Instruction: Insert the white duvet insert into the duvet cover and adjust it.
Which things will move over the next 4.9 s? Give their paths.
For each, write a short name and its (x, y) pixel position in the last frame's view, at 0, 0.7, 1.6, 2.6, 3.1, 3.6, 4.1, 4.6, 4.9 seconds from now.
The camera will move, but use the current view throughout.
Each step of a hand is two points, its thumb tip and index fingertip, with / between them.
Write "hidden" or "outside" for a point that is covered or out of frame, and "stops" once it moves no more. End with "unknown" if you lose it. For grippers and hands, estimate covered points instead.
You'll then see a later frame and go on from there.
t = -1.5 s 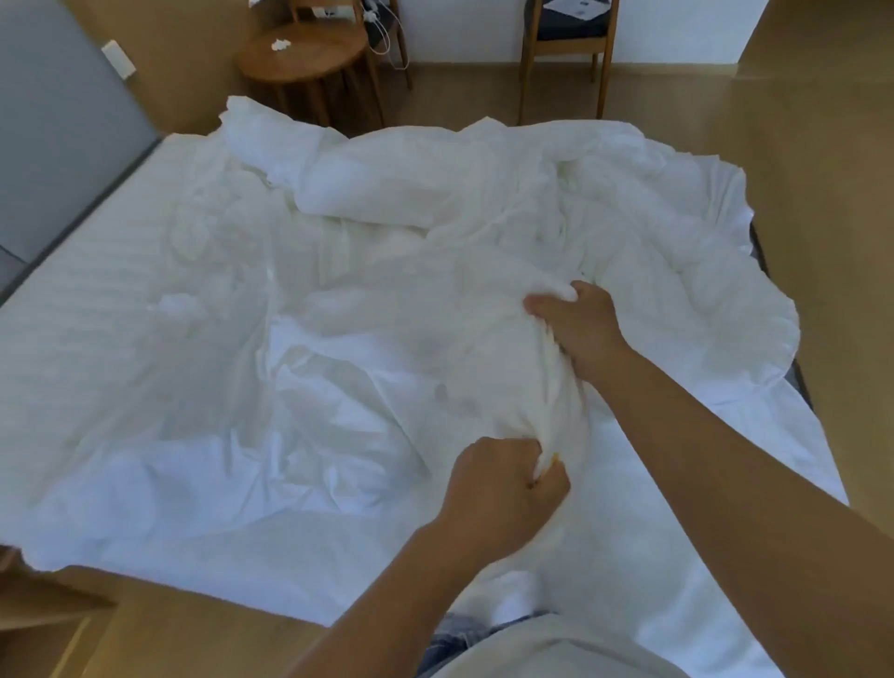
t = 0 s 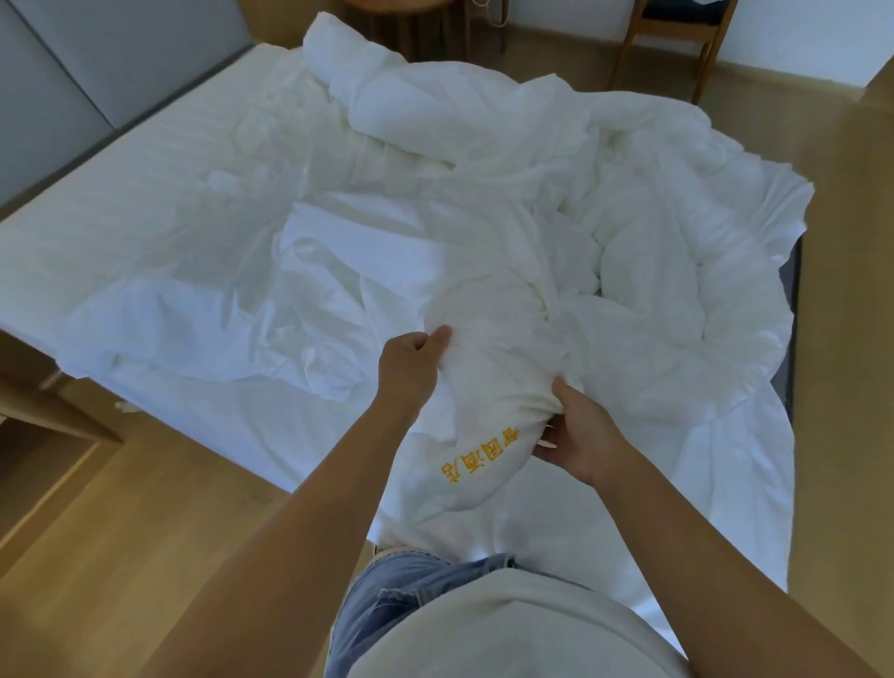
white duvet cover with gold lettering: (391, 280) (387, 285) (390, 266) (382, 233) (392, 247) (387, 254) (382, 244) (373, 244) (364, 242)
white duvet insert: (670, 259) (670, 259) (670, 259) (657, 281) (668, 299) (663, 318) (654, 295) (654, 298) (655, 282)
left hand: (445, 326)/(418, 359) (532, 420)/(506, 410) (390, 328)/(384, 369) (437, 334)/(434, 352) (502, 367)/(488, 358) (484, 388)/(465, 375) (474, 347)/(463, 340) (471, 325)/(463, 317) (439, 322)/(427, 307)
right hand: (547, 377)/(525, 387) (583, 371)/(554, 370) (483, 319)/(487, 317) (479, 339)/(496, 338) (509, 393)/(539, 367) (523, 398)/(482, 414) (470, 363)/(449, 366) (478, 352)/(456, 367) (512, 323)/(523, 335)

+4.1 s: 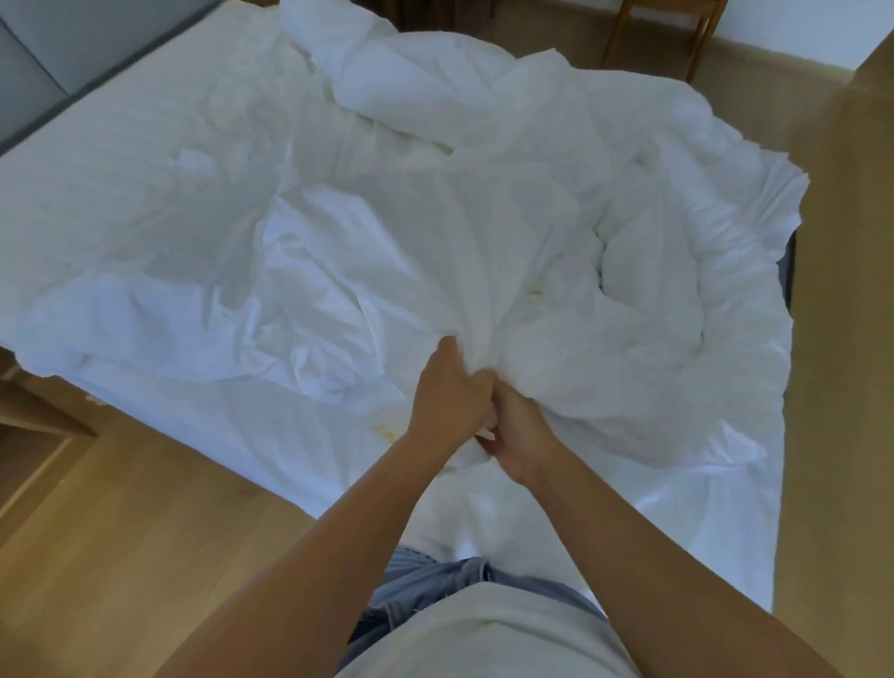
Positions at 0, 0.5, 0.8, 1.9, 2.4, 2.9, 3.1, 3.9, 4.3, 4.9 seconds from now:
white duvet cover with gold lettering: (384, 252) (374, 250) (363, 247) (333, 243) (325, 257) (322, 266) (323, 269) (382, 353) (410, 371) (406, 373)
white duvet insert: (664, 301) (662, 304) (660, 285) (576, 382) stops
left hand: (484, 364)/(473, 356) (480, 339)/(471, 330) (445, 335)/(431, 317) (436, 356)/(421, 387) (354, 332)/(359, 356) (446, 360)/(437, 384) (471, 382)/(405, 340) (491, 493)/(476, 504) (434, 463)/(436, 462) (438, 484)/(455, 487)
right hand: (477, 378)/(455, 379) (487, 366)/(462, 381) (522, 335)/(533, 348) (444, 313)/(428, 321) (470, 316)/(454, 321) (464, 363)/(448, 361) (474, 378)/(457, 375) (466, 483)/(460, 485) (455, 497)/(442, 487) (443, 470)/(438, 473)

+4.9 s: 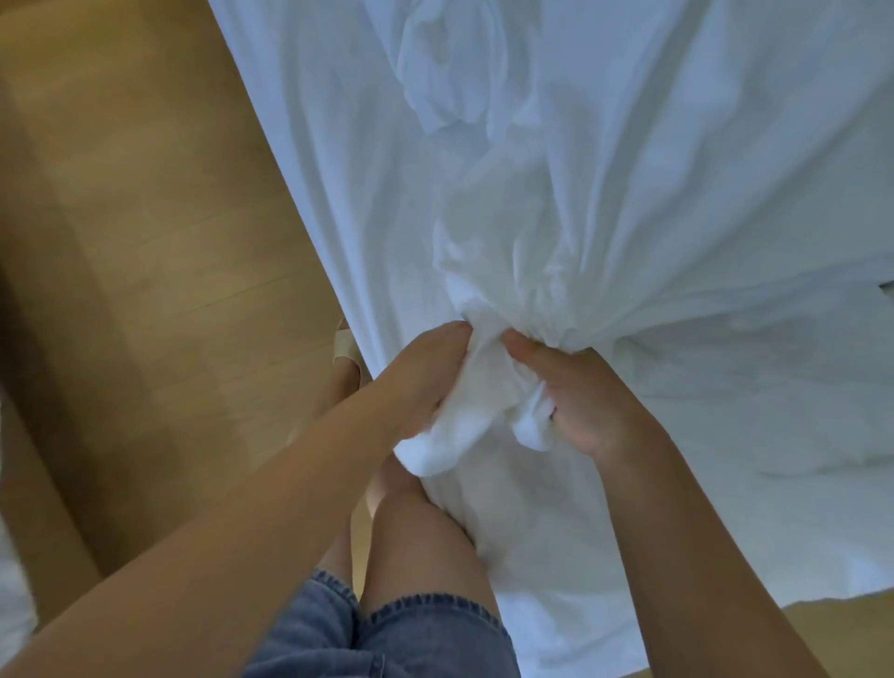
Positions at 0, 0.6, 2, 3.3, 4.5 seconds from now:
white duvet cover with gold lettering: (573, 154) (558, 160) (601, 133) outside outside
left hand: (474, 335)/(490, 354) (457, 297)/(467, 311) (541, 286)/(548, 269) (753, 106)/(759, 27) (574, 202)/(602, 210)
right hand: (506, 335)/(490, 328) (488, 380)/(476, 336) (550, 376)/(568, 360) (760, 200)/outside (584, 214)/(573, 225)

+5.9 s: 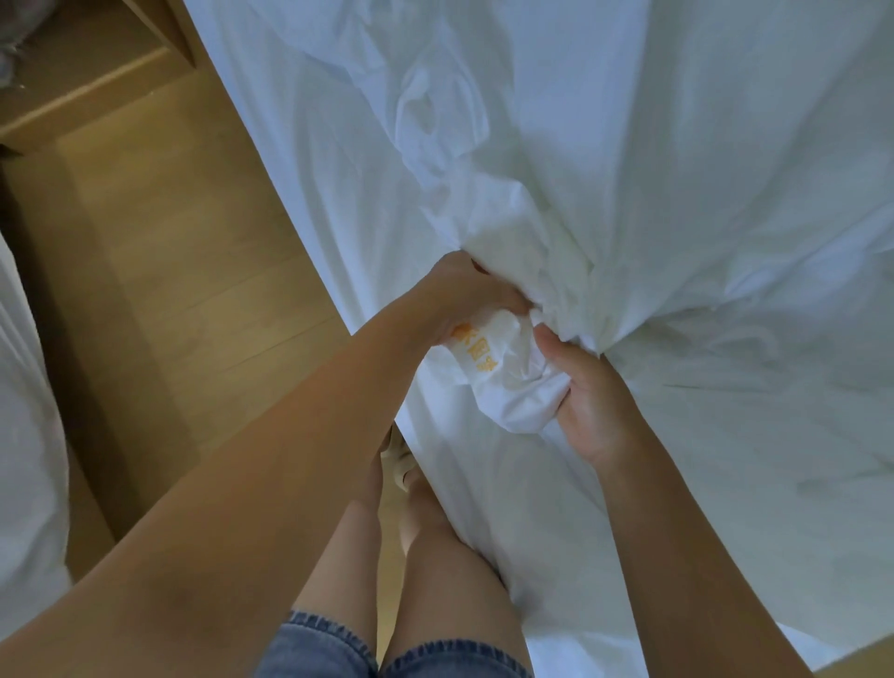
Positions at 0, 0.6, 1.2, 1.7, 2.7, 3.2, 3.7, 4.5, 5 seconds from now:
white duvet cover with gold lettering: (559, 154) (564, 176) (628, 134) (673, 160) (639, 263) (610, 259) (602, 279) (593, 293) (588, 288)
left hand: (528, 314)/(510, 289) (521, 340)/(513, 329) (614, 235)/(642, 233) (559, 363)/(561, 390) (576, 410)/(558, 414) (535, 394)/(535, 402) (523, 362)/(507, 367) (491, 378)/(503, 383) (467, 339)/(484, 342)
right hand: (531, 330)/(510, 316) (546, 341)/(531, 340) (647, 333)/(643, 325) (789, 427)/(758, 456) (608, 439)/(564, 445) (567, 397)/(573, 398) (642, 344)/(654, 336) (527, 391)/(536, 398) (519, 434)/(528, 453)

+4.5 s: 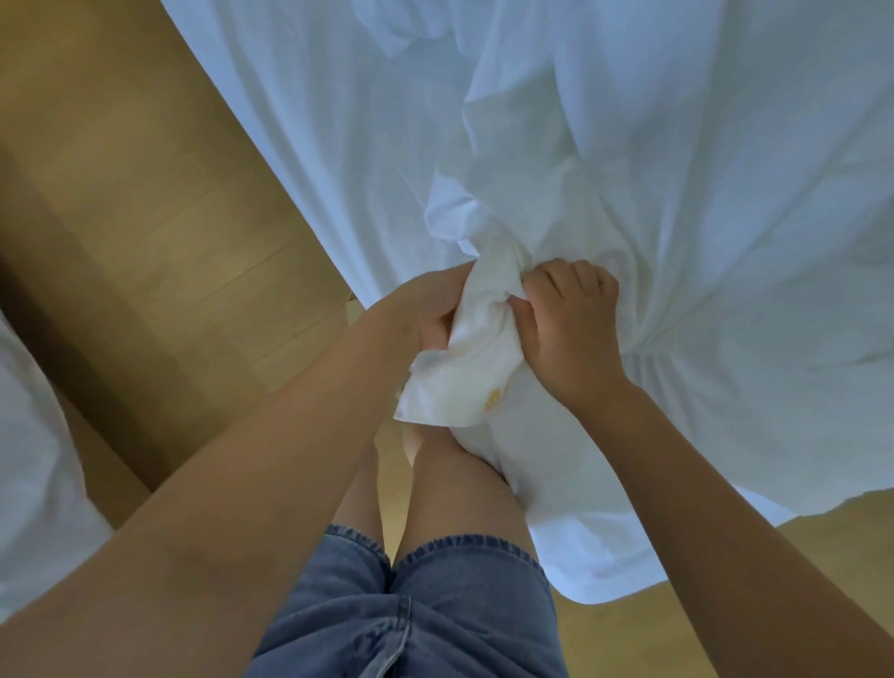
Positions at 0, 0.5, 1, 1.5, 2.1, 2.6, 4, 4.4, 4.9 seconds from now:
white duvet cover with gold lettering: (601, 168) (596, 161) (592, 169) (597, 178) (604, 159) (615, 142) (597, 172) (633, 214) (564, 361)
white duvet insert: (803, 363) (803, 363) (803, 363) (803, 363) (803, 363) (803, 363) (803, 363) outside outside
left hand: (485, 281)/(498, 285) (455, 238)/(474, 240) (486, 289)/(488, 285) (546, 281)/(543, 294) (489, 247)/(475, 286) (498, 189)/(489, 234) (553, 288)/(523, 320) (555, 366)/(533, 402) (465, 603)/(477, 610)
right hand: (526, 290)/(536, 297) (520, 338)/(530, 356) (523, 313)/(542, 324) (545, 307)/(567, 317) (639, 222)/(635, 234) (583, 224)/(627, 214) (595, 352)/(597, 359) (622, 383)/(624, 346) (726, 441)/(696, 413)

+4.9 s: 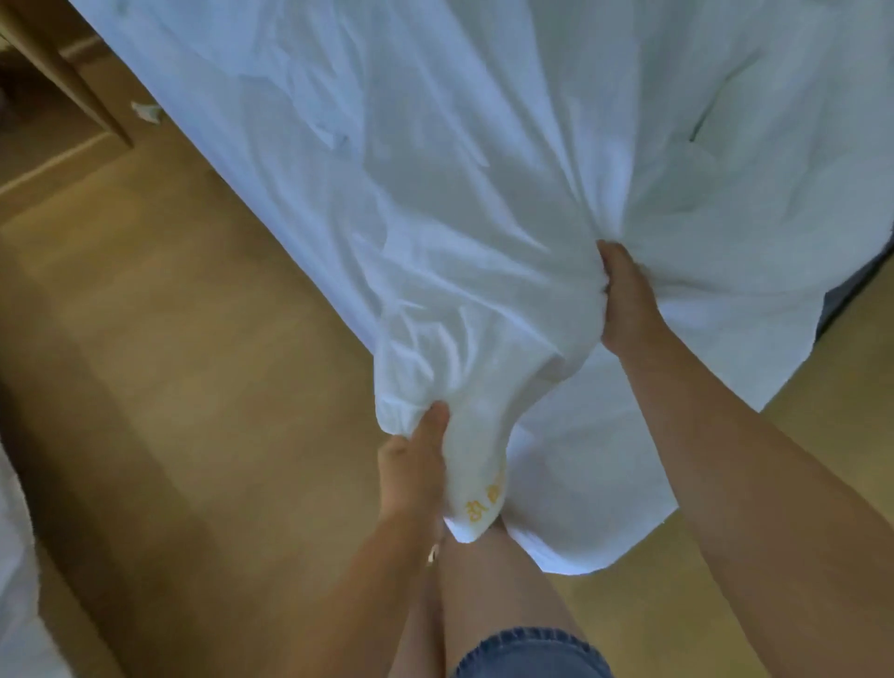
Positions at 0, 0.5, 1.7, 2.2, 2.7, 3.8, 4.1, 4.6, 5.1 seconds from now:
white duvet cover with gold lettering: (461, 182) (526, 246) (616, 159) (762, 115) (811, 104) (822, 85) (756, 127) (738, 159) (762, 210)
white duvet insert: (761, 168) (767, 210) (834, 83) (834, 83) (834, 83) hidden hidden hidden hidden
white bed sheet: (587, 461) (587, 461) (587, 461) (587, 461) (587, 461) (587, 461) (587, 461) (805, 230) (783, 306)
left hand: (443, 401)/(455, 418) (544, 383)/(547, 395) (683, 227)/(663, 212) outside/(835, 181) (872, 259)/outside outside/(884, 174) (805, 228)/(785, 207) (764, 217)/(744, 193) (820, 284)/(798, 240)
right hand: (588, 250)/(571, 251) (598, 254)/(602, 278) (753, 233)/(750, 232) (874, 227)/(842, 238) outside/(875, 103) outside outside/(873, 165) (825, 235)/(808, 233) (875, 330)/(885, 330)

